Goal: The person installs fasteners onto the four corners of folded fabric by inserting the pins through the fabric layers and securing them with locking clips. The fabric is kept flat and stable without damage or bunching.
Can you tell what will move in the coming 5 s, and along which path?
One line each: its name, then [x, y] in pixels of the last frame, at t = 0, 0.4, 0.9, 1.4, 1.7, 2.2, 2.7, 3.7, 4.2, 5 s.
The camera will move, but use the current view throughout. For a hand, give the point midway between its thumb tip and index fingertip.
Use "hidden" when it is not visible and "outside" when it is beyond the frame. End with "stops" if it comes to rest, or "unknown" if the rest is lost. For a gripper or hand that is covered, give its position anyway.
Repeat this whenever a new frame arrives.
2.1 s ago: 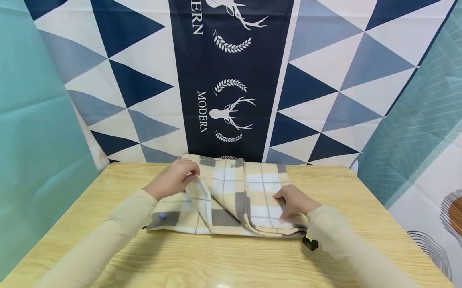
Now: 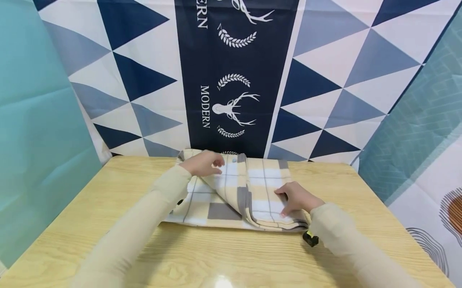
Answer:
left hand: [230, 168] [244, 150] [250, 160] [248, 165] [243, 164] [216, 168] [186, 192] [232, 171] [239, 160] [238, 165]

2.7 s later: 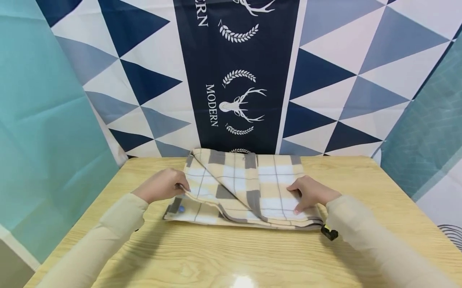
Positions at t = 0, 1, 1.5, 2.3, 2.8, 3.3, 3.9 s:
left hand: [195, 192] [241, 169] [249, 157] [248, 163] [230, 162] [204, 174] unknown

